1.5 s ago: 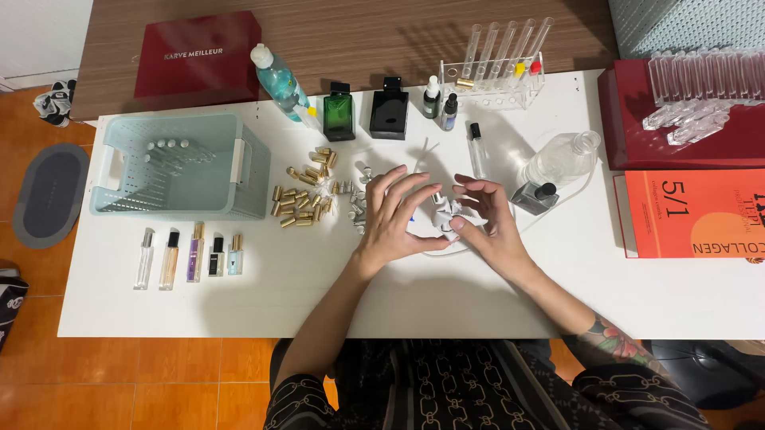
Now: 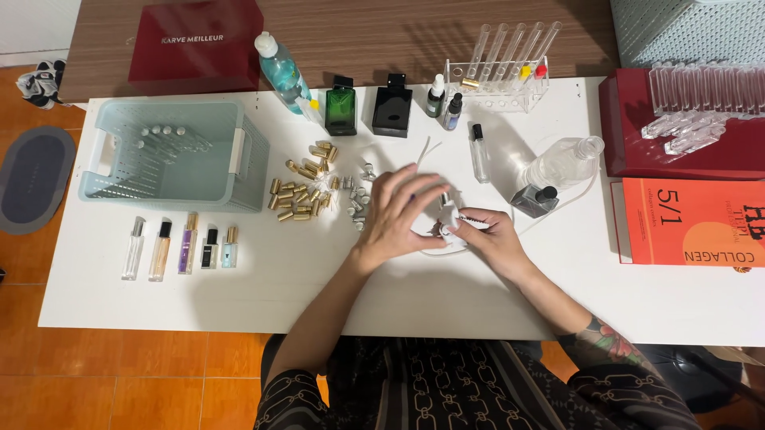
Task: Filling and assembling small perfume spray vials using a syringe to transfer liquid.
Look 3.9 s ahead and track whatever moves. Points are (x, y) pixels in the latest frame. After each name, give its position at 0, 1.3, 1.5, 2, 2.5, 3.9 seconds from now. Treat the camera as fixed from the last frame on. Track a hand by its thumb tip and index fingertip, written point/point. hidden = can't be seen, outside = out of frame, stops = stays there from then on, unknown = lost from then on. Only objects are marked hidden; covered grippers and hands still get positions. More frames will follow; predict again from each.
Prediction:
clear glass spray vial with silver cap: (449, 213) (445, 210) (454, 229) (456, 230) (455, 226) (452, 220)
left hand: (450, 242)/(444, 186) (449, 231)/(438, 181) (461, 246)/(456, 198) (461, 247)/(454, 197) (462, 244)/(454, 191) (460, 242)/(450, 190)

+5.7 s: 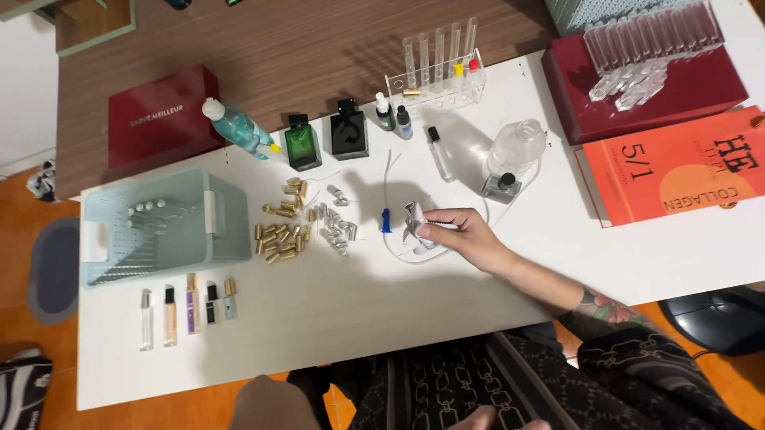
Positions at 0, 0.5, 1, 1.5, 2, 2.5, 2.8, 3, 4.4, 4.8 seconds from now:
clear glass spray vial with silver cap: (414, 219) (412, 213) (420, 221) (428, 213) (426, 221) (428, 229) (422, 230) (424, 230) (423, 226) (421, 235)
crumpled white tissue: (420, 231) (415, 226) (418, 230) (431, 206) (429, 214) (429, 220) stops
right hand: (424, 231)/(412, 223) (424, 225)/(413, 222) (430, 230)/(420, 223) (436, 212)/(427, 208) (433, 217)/(424, 210) (431, 224)/(424, 227) (427, 232)/(424, 235) (427, 228)/(424, 231) (430, 221)/(421, 224) (428, 224)/(417, 226)

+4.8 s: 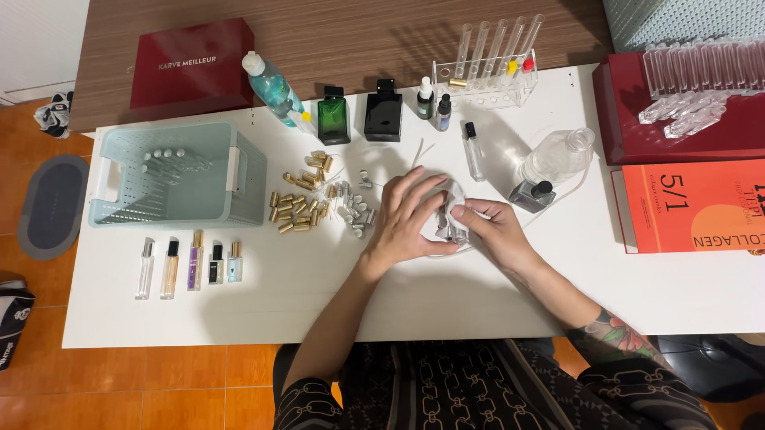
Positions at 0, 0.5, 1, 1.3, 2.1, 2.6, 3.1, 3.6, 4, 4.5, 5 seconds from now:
clear glass spray vial with silver cap: (449, 222) (452, 227) (446, 210) (444, 206) (452, 227) (453, 225) (459, 223) (459, 222) (456, 220) (457, 224) (464, 232)
crumpled white tissue: (454, 208) (456, 208) (460, 202) (462, 224) (452, 209) (456, 205) (470, 222) (468, 224) (443, 225) (446, 224) (453, 227)
left hand: (455, 239)/(441, 195) (458, 246)/(445, 201) (455, 232)/(441, 179) (451, 233)/(439, 177) (457, 244)/(436, 205) (460, 247)/(445, 201) (462, 248)/(450, 197) (462, 243)/(452, 198) (457, 243)/(451, 194) (456, 248)/(455, 198) (466, 251)/(462, 203)
right hand: (458, 213)/(446, 213) (459, 215)/(448, 215) (472, 202)/(456, 195) (464, 211)/(465, 214) (463, 211)/(470, 210) (465, 208)/(470, 202) (471, 202)/(472, 202) (470, 204)/(461, 199) (475, 220)/(452, 205) (469, 218)/(446, 207) (467, 211)/(452, 212)

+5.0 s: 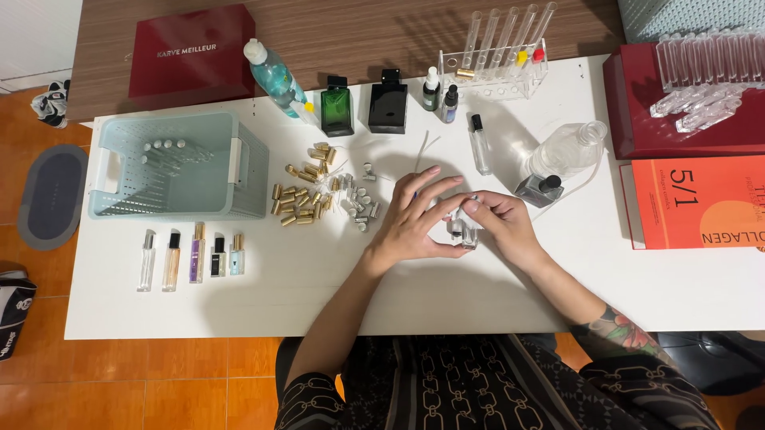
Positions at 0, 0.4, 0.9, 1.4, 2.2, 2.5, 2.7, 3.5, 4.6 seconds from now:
right hand: (470, 204)/(455, 204) (475, 200)/(449, 208) (468, 204)/(453, 208) (465, 210)/(455, 211) (469, 207)/(446, 210) (463, 209)/(456, 202) (468, 208)/(453, 207) (459, 217)/(455, 216) (476, 205)/(451, 209)

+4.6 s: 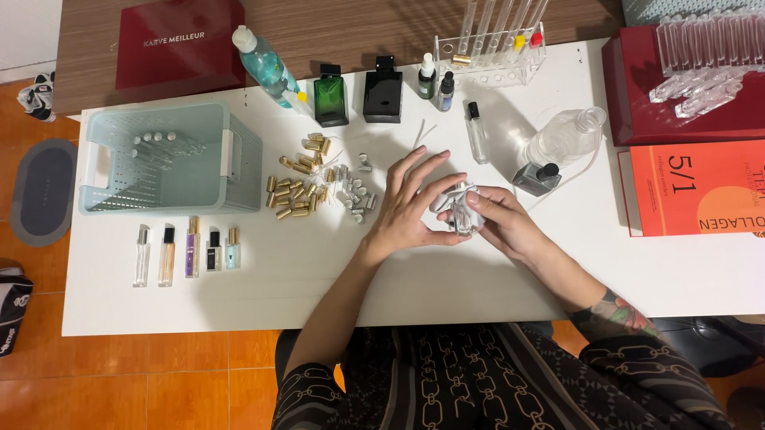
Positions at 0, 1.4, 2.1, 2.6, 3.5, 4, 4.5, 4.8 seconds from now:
clear glass spray vial with silver cap: (461, 210) (457, 196) (450, 188) (235, 143) hidden hidden hidden hidden
crumpled white tissue: (455, 205) (452, 202) (470, 208) (473, 190) (486, 215) (603, 206) (619, 178) (619, 178)
clear tube with blue connector: (471, 235) (471, 235) (471, 235) (471, 235) (471, 235) (471, 235) (450, 225) (460, 222)
left hand: (469, 233)/(461, 176) (455, 222)/(449, 170) (450, 209)/(448, 170) (230, 152)/(220, 139) (166, 127)/(144, 120) (428, 133)/(424, 118) (439, 113)/(432, 113) (436, 141)/(429, 132)
right hand: (474, 194)/(449, 198) (459, 203)/(448, 208) (470, 203)/(457, 207) (479, 186)/(474, 203) (498, 209)/(490, 211) (599, 212)/(611, 204) (560, 200)/(563, 186) (478, 201)/(456, 184)

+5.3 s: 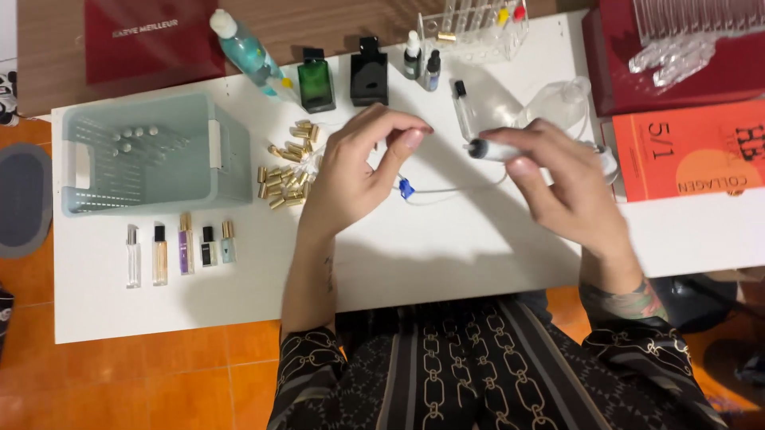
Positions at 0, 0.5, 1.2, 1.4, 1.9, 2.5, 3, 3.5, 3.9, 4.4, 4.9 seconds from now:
plastic syringe: (502, 149) (511, 147) (502, 156) (494, 160) (490, 162) (540, 146) (622, 120) (629, 98) (608, 97) (480, 169) (448, 162)
clear tube with blue connector: (442, 191) (433, 189) (447, 157) (442, 161) (441, 162) (458, 151) (452, 130) (449, 125) (438, 110) (376, 133) (374, 112)
left hand: (416, 136)/(421, 129) (425, 152)/(431, 140) (427, 153)/(435, 142) (414, 150)/(429, 145) (411, 155)/(427, 151) (440, 156)/(442, 136) (436, 134)/(437, 143) (432, 140)/(447, 121) (454, 160)/(450, 131) (449, 153)/(485, 152) (400, 130)/(437, 147)
right hand: (498, 166)/(491, 136) (496, 156)/(513, 131) (491, 164)/(502, 143) (481, 169)/(496, 148) (474, 173)/(496, 153) (522, 157)/(532, 137) (656, 84)/(653, 80) (673, 58)/(663, 64) (665, 60)/(655, 63) (500, 183)/(504, 182) (457, 191)/(463, 197)

